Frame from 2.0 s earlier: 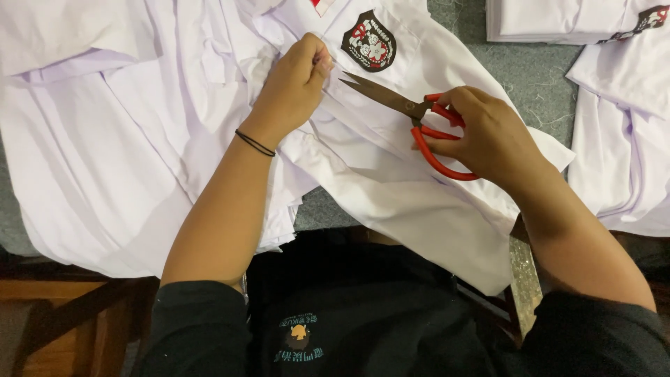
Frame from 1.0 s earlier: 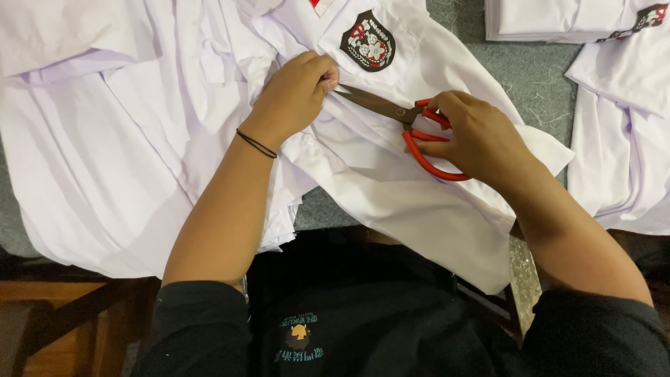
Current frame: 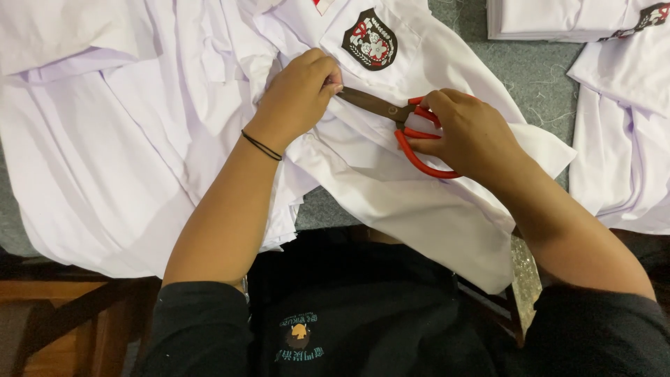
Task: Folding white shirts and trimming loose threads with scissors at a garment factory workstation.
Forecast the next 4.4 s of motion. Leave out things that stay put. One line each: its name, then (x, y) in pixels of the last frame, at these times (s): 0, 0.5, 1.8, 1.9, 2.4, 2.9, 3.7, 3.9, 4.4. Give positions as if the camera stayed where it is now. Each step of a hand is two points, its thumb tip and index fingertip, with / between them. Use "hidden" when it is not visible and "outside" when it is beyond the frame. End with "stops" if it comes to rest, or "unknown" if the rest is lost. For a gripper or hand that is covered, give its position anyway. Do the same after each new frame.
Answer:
red-handled scissors: (402, 114) (401, 113) (538, 83) (534, 83) (537, 84) (534, 85) (533, 85) (533, 86) (550, 84)
white short-sleeved shirt with badge: (364, 131) (366, 131) (389, 119) (390, 120) (391, 120) (389, 119) stops
left hand: (335, 84)/(332, 92) (314, 88)/(329, 92) (349, 98)/(346, 87) (348, 93)/(348, 88) (352, 92)/(351, 80) (327, 67)/(329, 81) (329, 68)/(330, 75) (324, 79)/(329, 85) (329, 85)/(335, 92)
right hand: (407, 140)/(431, 119) (406, 138)/(431, 118) (522, 108)/(549, 90) (520, 110)/(547, 92) (522, 111)/(548, 89) (523, 111)/(548, 91) (521, 111)/(548, 91) (523, 112)/(548, 91) (533, 107)/(564, 89)

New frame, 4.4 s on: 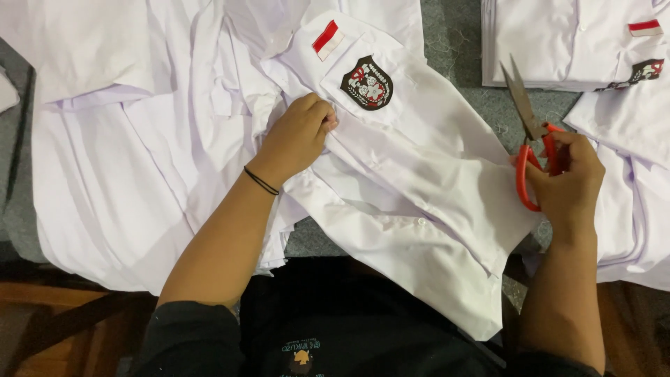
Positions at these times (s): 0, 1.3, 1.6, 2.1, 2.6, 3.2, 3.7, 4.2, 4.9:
red-handled scissors: (535, 132) (387, 157) (386, 161) (393, 165) (392, 166) (393, 166) (449, 146) (548, 142) (549, 155)
white short-sleeved shirt with badge: (375, 157) (355, 166) (356, 165) (356, 165) (356, 167) (356, 167) (359, 164) (386, 159) (381, 168)
left hand: (323, 123)/(328, 130) (326, 116)/(323, 121) (324, 125)/(325, 123) (321, 134)/(328, 120) (317, 130)/(327, 123) (320, 128)/(327, 123) (321, 130)/(332, 120) (397, 116)/(406, 97) (367, 168)/(385, 177)
right hand: (519, 152)/(549, 138) (392, 186)/(409, 154) (390, 189)/(410, 162) (396, 193)/(416, 164) (395, 189)/(423, 180) (393, 190)/(422, 178) (434, 178)/(462, 147) (532, 165)/(564, 157) (501, 230)/(516, 180)

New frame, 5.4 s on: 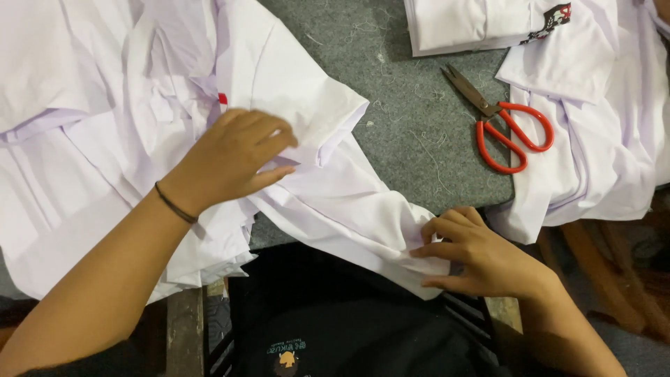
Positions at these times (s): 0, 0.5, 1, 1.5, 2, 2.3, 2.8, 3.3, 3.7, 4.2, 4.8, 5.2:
white short-sleeved shirt with badge: (304, 162) (281, 143) (262, 137) (255, 145) (261, 148) (262, 153) (255, 153) (240, 164) (229, 175) (257, 149) (270, 116) (266, 119)
left hand: (292, 169)/(289, 148) (211, 92)/(213, 89) (90, 92)/outside (90, 131)/(90, 68) (277, 191)/(280, 189) (273, 196)/(277, 192) (202, 153)/(188, 127) (161, 151)/(139, 117) (209, 144)/(214, 141) (260, 104)/(256, 95) (241, 52)/(258, 85) (239, 47)/(251, 60)
right hand: (423, 285)/(408, 257) (409, 249)/(418, 243) (473, 126)/(480, 135) (403, 214)/(401, 210) (317, 177)/(321, 174) (335, 146)/(335, 144) (314, 163)/(306, 143) (247, 158)/(225, 133) (219, 163)/(210, 152) (282, 72)/(288, 76) (335, 45)/(333, 35) (308, 77)/(307, 77)

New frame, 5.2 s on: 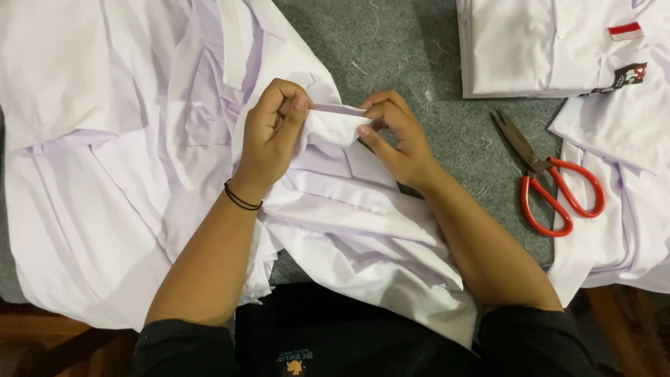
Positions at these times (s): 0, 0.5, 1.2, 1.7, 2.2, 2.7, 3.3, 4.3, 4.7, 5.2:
white short-sleeved shirt with badge: (314, 168) (308, 171) (310, 174) (310, 177) (313, 180) (315, 181) (319, 188) stops
left hand: (300, 96)/(309, 107) (317, 124)/(309, 110) (282, 167)/(302, 125) (303, 129)/(314, 116) (299, 147)/(349, 123) (313, 162)/(329, 83) (337, 173)/(341, 96) (334, 135)/(338, 138) (327, 125)/(332, 131) (329, 126)/(329, 129)
right hand: (363, 126)/(360, 124) (369, 154)/(372, 164) (373, 139)/(356, 135) (346, 154)/(353, 154) (338, 153)/(343, 150) (332, 167)/(344, 144) (342, 152)/(339, 156) (340, 149)/(341, 143) (344, 143)/(341, 144) (352, 145)/(352, 145)

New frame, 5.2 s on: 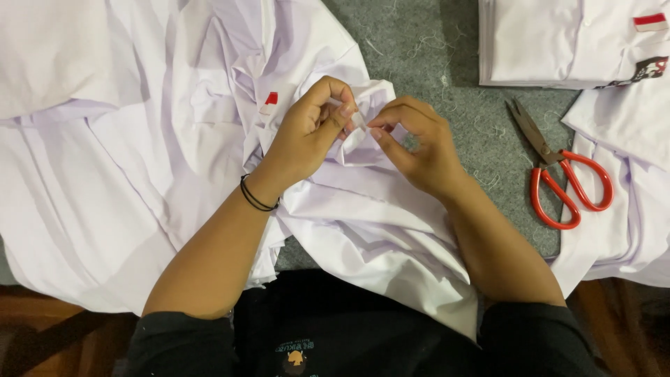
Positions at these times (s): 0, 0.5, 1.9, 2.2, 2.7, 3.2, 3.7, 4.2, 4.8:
red-handled scissors: (551, 158) (550, 155) (452, 200) (456, 201) (450, 202) (447, 203) (438, 198) (427, 195) (503, 157)
white short-sleeved shirt with badge: (335, 173) (338, 175) (335, 181) stops
left hand: (352, 107)/(351, 110) (371, 144)/(371, 150) (355, 158)/(377, 162) (361, 157)/(378, 161) (373, 151)/(378, 160) (364, 153)/(380, 163) (379, 162)/(374, 164) (370, 158)/(367, 162) (339, 107)/(339, 121)
right hand: (372, 129)/(372, 129) (535, 157)/(538, 147) (452, 227)/(464, 192) (456, 228)/(471, 197) (449, 224)/(462, 194) (447, 222)/(472, 206) (442, 214)/(457, 189) (426, 213)/(441, 186) (493, 186)/(523, 155)

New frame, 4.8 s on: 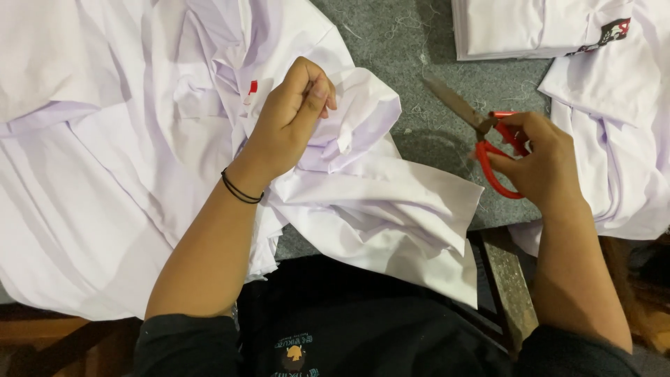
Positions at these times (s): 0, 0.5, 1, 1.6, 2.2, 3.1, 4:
red-handled scissors: (484, 126) (501, 119) (507, 122) stops
white short-sleeved shirt with badge: (327, 162) (339, 165) (341, 166) (356, 172) (345, 175) (354, 181) (386, 152)
left hand: (321, 84)/(323, 99) (360, 138)/(365, 120) (305, 170)/(334, 162) (314, 182)/(329, 165) (451, 226)/(448, 217) (303, 151)/(277, 116) (242, 76)/(189, 37)
right hand: (477, 156)/(502, 122) (501, 142)/(517, 126) (471, 210)/(468, 174) (456, 228)/(458, 220) (447, 229)/(454, 225) (457, 228)/(461, 224) (522, 163)/(534, 135)

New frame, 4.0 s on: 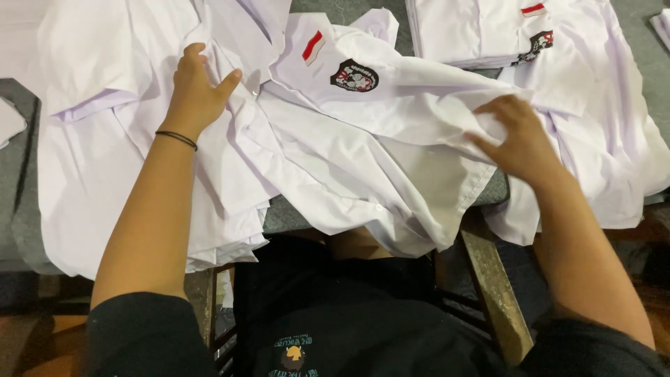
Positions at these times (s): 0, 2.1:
white short-sleeved shirt with badge: (351, 131) (318, 98)
left hand: (237, 73)/(201, 49) outside

